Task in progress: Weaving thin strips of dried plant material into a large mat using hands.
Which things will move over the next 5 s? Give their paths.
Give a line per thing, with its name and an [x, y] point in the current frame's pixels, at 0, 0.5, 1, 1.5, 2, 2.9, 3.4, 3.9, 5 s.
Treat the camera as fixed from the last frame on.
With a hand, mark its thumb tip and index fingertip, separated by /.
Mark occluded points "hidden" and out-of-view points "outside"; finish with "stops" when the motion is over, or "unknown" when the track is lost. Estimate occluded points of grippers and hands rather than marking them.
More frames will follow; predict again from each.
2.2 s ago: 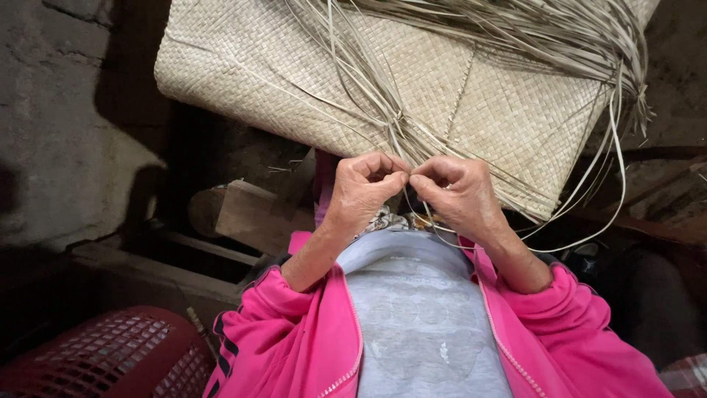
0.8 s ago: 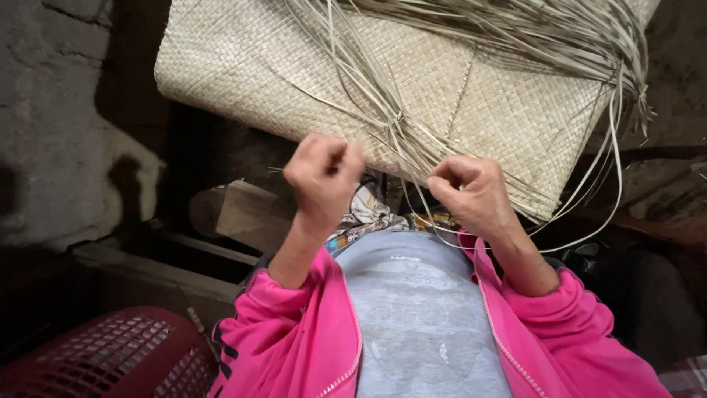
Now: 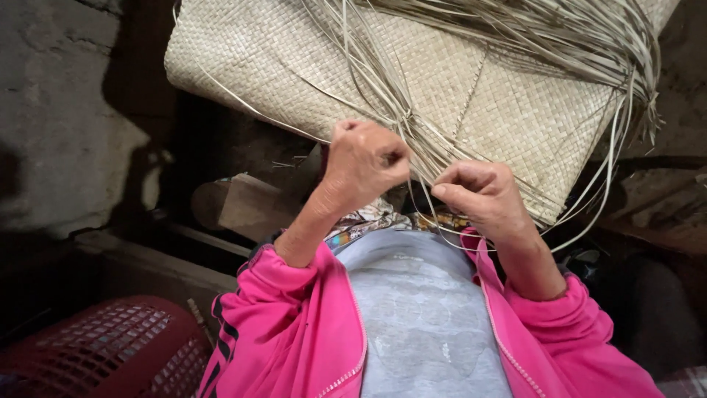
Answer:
thin dried plant strip: [421, 181] [410, 168] [435, 190] [425, 184] [411, 176] [428, 168] [423, 166] [439, 180] [428, 176]
left hand: [407, 157]/[404, 161] [338, 125]/[340, 125] [420, 178]/[433, 169] [419, 174]/[424, 172] [349, 120]/[350, 120] [417, 169]/[424, 160] [372, 137]/[372, 133] [420, 167]/[410, 168] [426, 185]/[423, 195]
right hand: [432, 189]/[433, 195] [466, 202]/[462, 203] [445, 188]/[444, 195] [428, 191]/[428, 192] [450, 211]/[448, 217] [426, 174]/[431, 176] [461, 195]/[460, 196] [444, 173]/[447, 172] [432, 178]/[436, 179]

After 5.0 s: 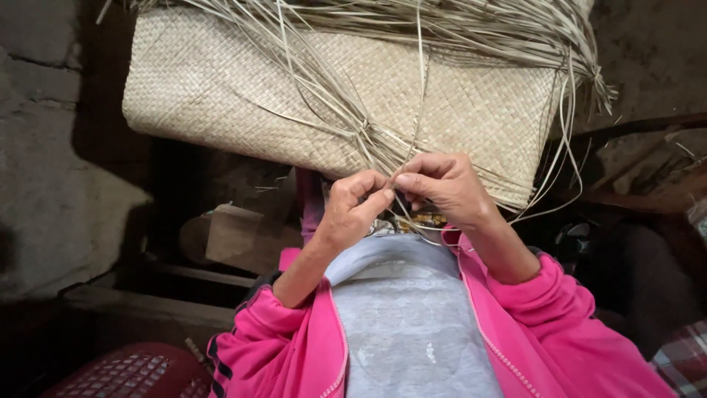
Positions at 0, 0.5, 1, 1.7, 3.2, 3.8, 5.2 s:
thin dried plant strip: [392, 180] [398, 169] [415, 168] [403, 143] [354, 138] [395, 139] [399, 122]
left hand: [391, 190]/[390, 200] [399, 181]/[395, 188] [417, 200]/[409, 211] [407, 158]/[404, 162] [331, 132]/[324, 135] [316, 140]/[309, 145] [184, 138]/[183, 128]
right hand: [396, 182]/[400, 181] [397, 167]/[398, 165] [416, 125]/[420, 124] [402, 139]/[407, 142] [373, 155]/[367, 137] [404, 138]/[396, 138] [414, 129]/[405, 131]

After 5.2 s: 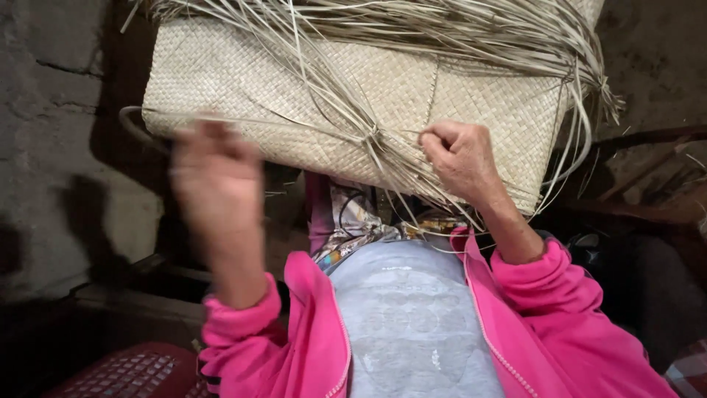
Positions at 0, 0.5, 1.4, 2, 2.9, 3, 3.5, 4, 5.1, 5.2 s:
thin dried plant strip: [409, 132] [389, 157] [390, 169] [390, 166] [378, 181] [378, 174] [395, 180] [386, 192] [388, 174] [388, 177]
left hand: [204, 144]/[204, 135] [383, 152]/[381, 156] [383, 153]/[382, 156] [389, 166]/[384, 161] [310, 129]/[305, 135] [292, 126]/[291, 139] [385, 183]/[390, 177] [352, 161]/[352, 159] [374, 170]/[375, 179] [377, 172]/[377, 180]
right hand: [423, 139]/[414, 141] [395, 154]/[388, 156] [397, 169]/[393, 176] [390, 169]/[391, 179] [385, 193]/[381, 202] [394, 187]/[391, 197] [400, 182]/[396, 193] [396, 195]/[390, 201] [402, 173]/[406, 176] [401, 176]/[409, 180]

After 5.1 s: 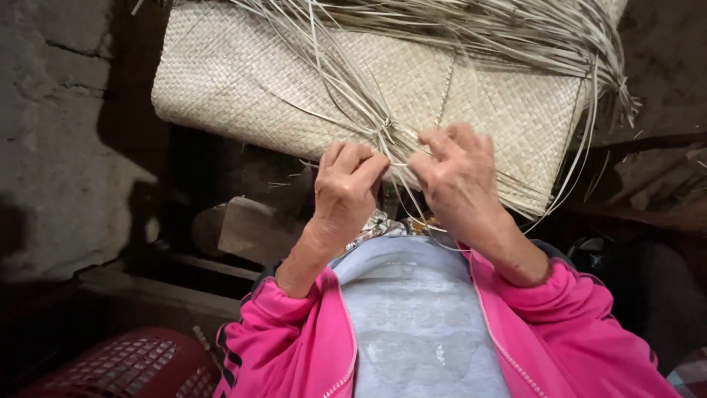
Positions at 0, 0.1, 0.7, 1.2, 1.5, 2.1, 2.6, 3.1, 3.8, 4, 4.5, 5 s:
thin dried plant strip: [398, 165] [398, 168] [396, 161] [408, 147] [398, 172] [391, 161] [440, 162] [405, 183] [400, 182] [401, 184] stops
left hand: [384, 160]/[385, 170] [387, 162]/[386, 171] [390, 168]/[384, 171] [352, 188]/[350, 198] [375, 182]/[376, 179] [345, 152]/[344, 151] [299, 151]/[291, 134] [363, 152]/[366, 166] [394, 178]/[390, 178] [402, 186]/[398, 187] [395, 189]/[393, 192] [359, 166]/[361, 166]
right hand: [411, 164]/[415, 168] [410, 168]/[418, 172] [402, 158]/[402, 156] [478, 100]/[475, 104] [432, 157]/[422, 146] [427, 174]/[425, 172] [444, 168]/[445, 166] [429, 194]/[437, 192] [404, 183]/[406, 189] [403, 187]/[404, 192] [402, 197]/[402, 201] [412, 202]/[410, 207]

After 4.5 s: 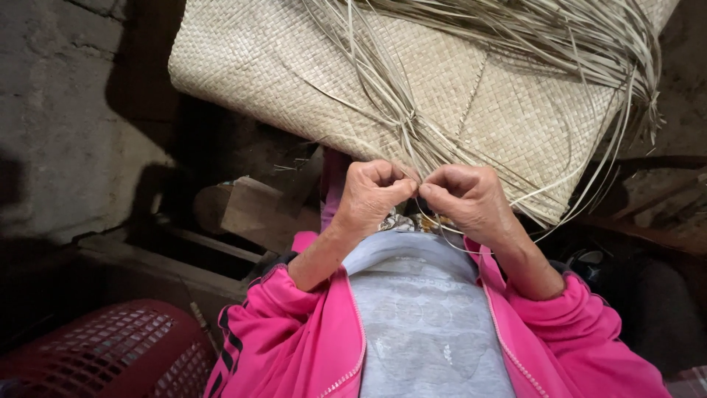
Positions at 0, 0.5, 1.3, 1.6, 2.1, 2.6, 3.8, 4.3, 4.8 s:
thin dried plant strip: [420, 182] [419, 181] [414, 190] [420, 186] [448, 164] [419, 178] [452, 179] [425, 181] [430, 186]
left hand: [415, 183]/[412, 185] [381, 155]/[384, 156] [387, 173]/[388, 171] [318, 139]/[324, 132] [415, 182]/[410, 193] [397, 183]/[395, 185] [317, 143]/[303, 133] [416, 161]/[413, 172] [418, 180]/[414, 174]
right hand: [421, 191]/[421, 195] [431, 198]/[429, 202] [431, 203]/[427, 208] [454, 202]/[454, 211] [489, 152]/[485, 147] [438, 183]/[436, 179] [449, 172]/[446, 182] [435, 187]/[434, 197] [437, 189]/[434, 199]

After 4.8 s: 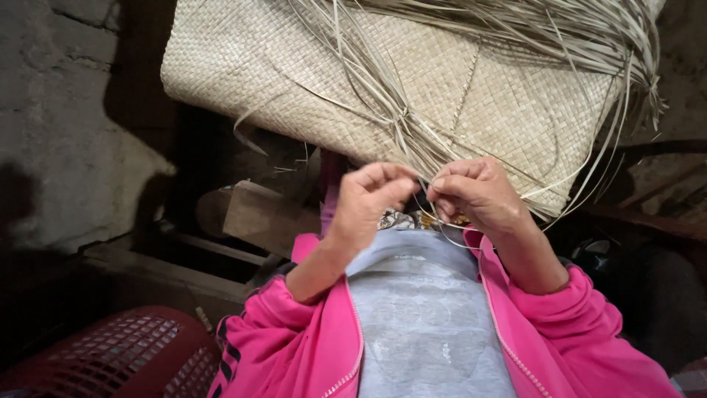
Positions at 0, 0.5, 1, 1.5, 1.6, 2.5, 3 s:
left hand: [413, 177]/[409, 171] [414, 190]/[411, 193] [417, 194]/[413, 200] [417, 191]/[415, 197] [418, 190]/[416, 196] [421, 189]/[423, 195] [412, 191]/[414, 195]
right hand: [433, 185]/[430, 195] [422, 171]/[420, 173] [531, 99]/[518, 85] [418, 186]/[420, 179] [420, 185]/[421, 178] [427, 164]/[435, 165] [453, 126]/[457, 136]

